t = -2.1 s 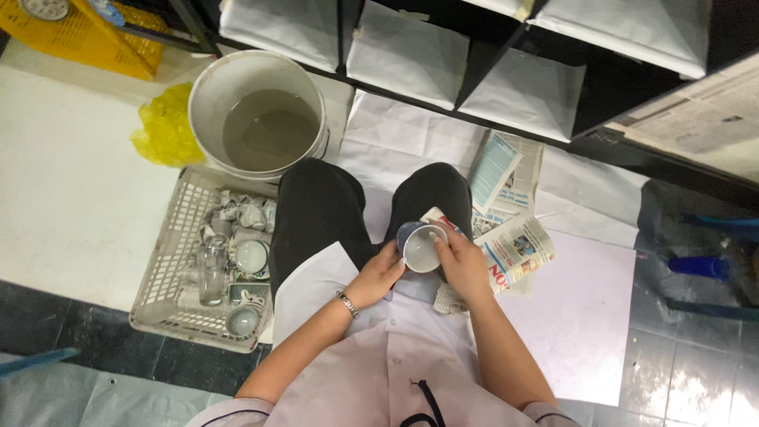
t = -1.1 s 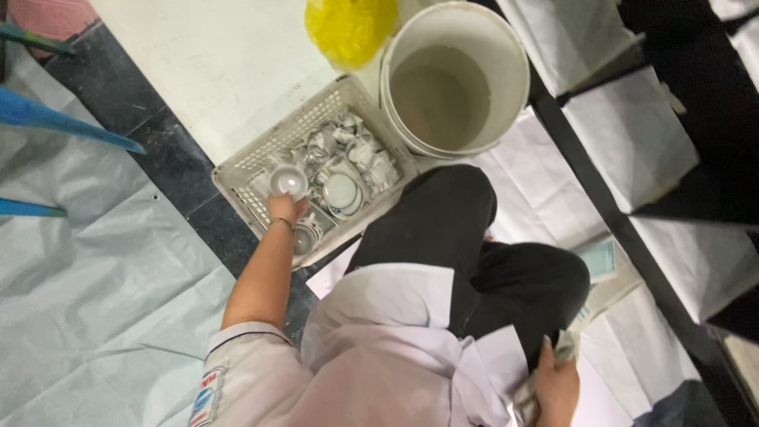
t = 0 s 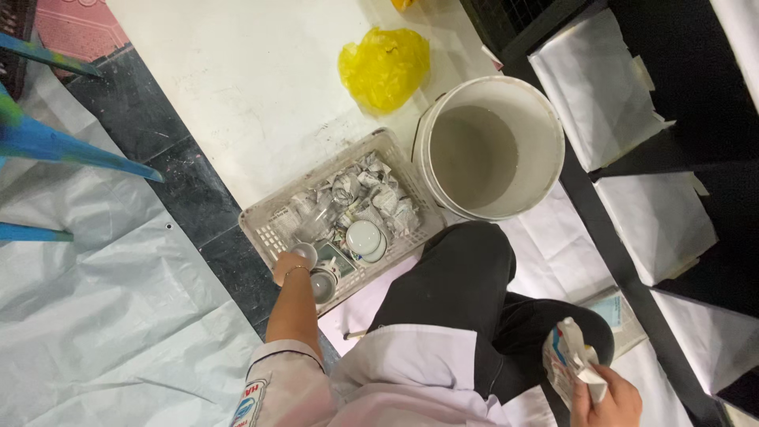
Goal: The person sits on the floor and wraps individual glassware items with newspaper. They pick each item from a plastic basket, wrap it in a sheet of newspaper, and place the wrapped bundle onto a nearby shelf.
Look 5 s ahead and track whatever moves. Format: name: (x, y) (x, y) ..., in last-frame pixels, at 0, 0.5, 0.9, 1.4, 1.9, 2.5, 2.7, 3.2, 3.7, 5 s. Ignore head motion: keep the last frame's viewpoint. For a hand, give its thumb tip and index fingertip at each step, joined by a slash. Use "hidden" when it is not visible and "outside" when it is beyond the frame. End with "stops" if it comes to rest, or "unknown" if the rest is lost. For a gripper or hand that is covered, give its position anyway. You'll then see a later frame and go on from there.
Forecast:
small blue and white cup: (304, 255) (323, 242) stops
newspaper sheet with red lettering: (573, 363) (591, 382) outside outside outside (621, 420) (616, 404) (598, 396) (611, 415) (620, 408)
left hand: (300, 253)/(285, 257) (375, 252)/(374, 237) outside (545, 406)/(555, 396) (561, 387)/(561, 364) (540, 380)/(567, 354) (519, 368)/(534, 347) (548, 337)/(531, 326) (562, 376)/(596, 358) outside/(597, 402)
right hand: (578, 379)/(588, 368) (567, 413)/(562, 380) outside outside outside/(593, 414) outside/(571, 414) (565, 426)/(569, 412) (584, 407)/(565, 410) (575, 403)/(573, 410) (614, 395)/(628, 393)

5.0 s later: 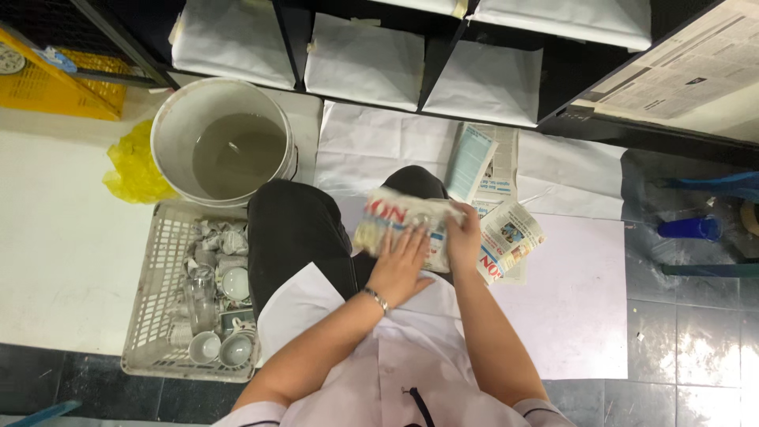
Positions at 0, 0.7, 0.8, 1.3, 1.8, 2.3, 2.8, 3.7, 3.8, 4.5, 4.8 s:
newspaper sheet with red lettering: (409, 228) (426, 238) (423, 236) (415, 231) (425, 250) (418, 250) (419, 248) (422, 248) (413, 255) (406, 242) (407, 248)
left hand: (432, 283)/(427, 235) (417, 295)/(425, 261) (417, 295)/(424, 260) (399, 279)/(421, 256) (389, 283)/(420, 271) (402, 257)/(397, 249) (394, 249)/(393, 241) (389, 267)/(396, 254) (378, 255)/(390, 256) (375, 260)/(386, 252) (375, 265)/(385, 252)
right hand: (445, 215)/(453, 204) (468, 278)/(459, 254) (467, 275)/(452, 247) (472, 262)/(463, 241) (461, 261)/(443, 243) (449, 268)/(445, 259) (449, 264)/(448, 253) (473, 267)/(481, 262) (471, 274)/(478, 268) (468, 261)/(478, 250) (467, 267)/(482, 259)

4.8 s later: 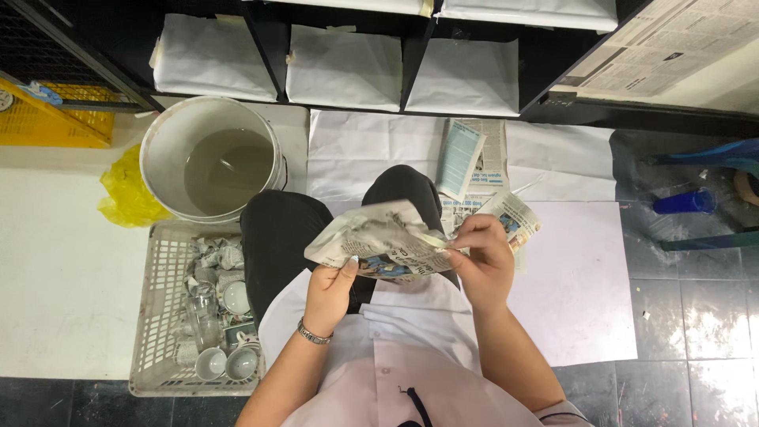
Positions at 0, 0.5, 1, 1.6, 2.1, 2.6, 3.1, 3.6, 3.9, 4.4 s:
newspaper sheet with red lettering: (382, 241) (390, 255) (394, 254) (393, 259) (394, 259) (392, 266) (369, 271) (379, 277) (378, 268) (372, 246)
left hand: (354, 261)/(364, 248) (360, 268)/(367, 258) (368, 269)/(369, 251) (369, 258)/(363, 239) (360, 260)/(357, 253) (376, 288)/(376, 244) (363, 236)/(362, 240) (361, 223)/(379, 242) (371, 243)/(386, 240) (338, 235)/(351, 230)
right hand: (440, 253)/(453, 244) (434, 245)/(431, 230) (424, 239)/(432, 225) (412, 251)/(432, 237) (417, 245)/(439, 230) (403, 266)/(399, 246) (396, 259)/(392, 246) (377, 254)/(376, 232) (376, 245)/(377, 216) (409, 242)/(405, 230)

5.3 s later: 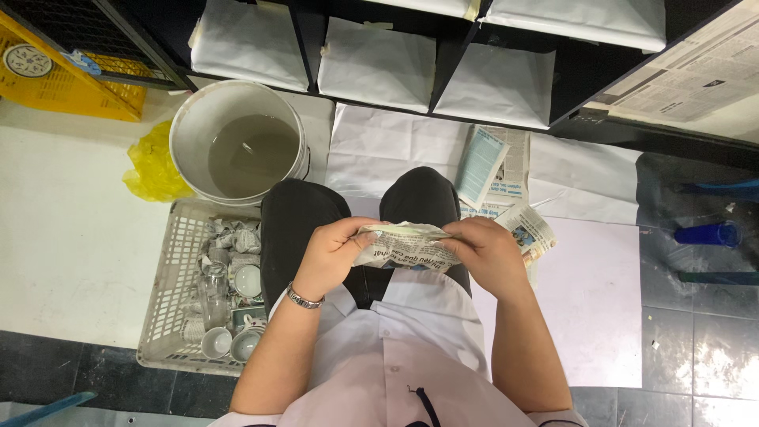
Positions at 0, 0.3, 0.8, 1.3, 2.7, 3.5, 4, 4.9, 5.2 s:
newspaper sheet with red lettering: (406, 246) (405, 250) (406, 244) (400, 259) (436, 248) (428, 241) (455, 242) (430, 241) (431, 238)
left hand: (373, 235)/(383, 226) (376, 237)/(380, 213) (379, 254)/(375, 245) (367, 230)/(367, 225) (389, 215)/(385, 213) (433, 280)/(425, 231) (430, 289)/(432, 236) (403, 263)/(414, 251) (406, 235)/(395, 246)
right hand: (441, 242)/(444, 232) (444, 247)/(443, 236) (446, 256)/(448, 247) (434, 264)/(435, 257) (396, 278)/(389, 261) (460, 252)/(462, 241) (488, 264)/(501, 266) (447, 265)/(441, 257) (448, 239)/(452, 241)

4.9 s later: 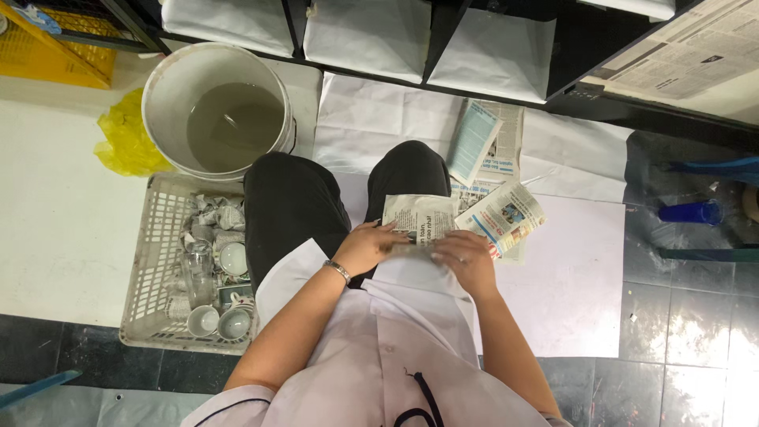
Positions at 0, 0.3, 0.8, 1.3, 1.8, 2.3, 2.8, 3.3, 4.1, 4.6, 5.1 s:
newspaper sheet with red lettering: (421, 225) (423, 221) (421, 217) (418, 212) (411, 223) (424, 227) (438, 162) outside outside outside outside
left hand: (393, 248)/(405, 235) (396, 219)/(385, 229) (408, 233)/(429, 209) (405, 238)/(418, 210) (404, 241)/(397, 202) (396, 246)/(385, 200) (381, 223)/(384, 207) (380, 238)/(384, 228) (391, 234)/(392, 223) (383, 231)/(385, 219) (285, 196)/(300, 188)
right hand: (439, 251)/(433, 242) (440, 222)/(444, 224) (434, 221)/(462, 191) (413, 226)/(417, 198) (417, 224)/(435, 194) (452, 246)/(459, 224) (477, 177)/(483, 170) outside outside outside (371, 40)/outside

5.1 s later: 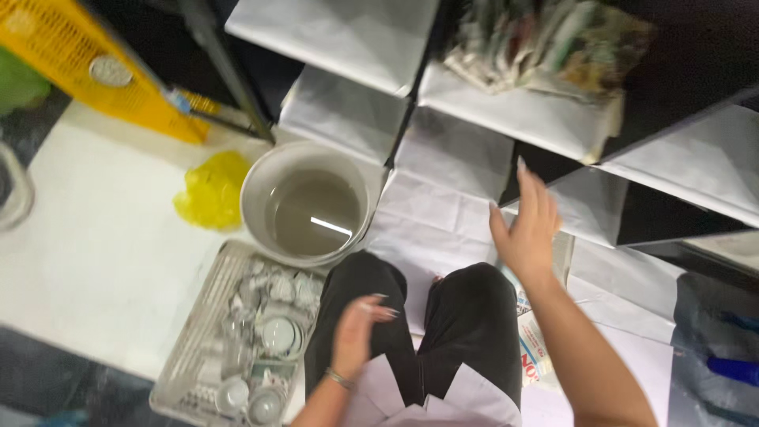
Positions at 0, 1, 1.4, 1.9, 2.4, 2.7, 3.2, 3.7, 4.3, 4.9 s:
newspaper-wrapped glassware item: hidden (247, 350) (247, 350) (247, 350) (254, 343) (247, 329) (259, 346) (447, 351) (437, 378) (447, 380)
left hand: (365, 309)/(378, 302) (267, 352)/(261, 349) (279, 348)/(263, 352) (281, 352)/(277, 357) (270, 341)/(269, 344) (258, 343)/(254, 347) (261, 364)/(261, 366) (432, 384)/(398, 336) (400, 345)/(409, 326) (385, 337)/(413, 324)
right hand: (494, 211)/(523, 170) (292, 382)/(276, 371) (287, 390)/(272, 379) (288, 389)/(273, 380) (287, 384)/(273, 376) (293, 370)/(279, 359) (323, 364)/(322, 320) (419, 361)/(439, 329) (443, 371)/(467, 324) (469, 351)/(465, 341)

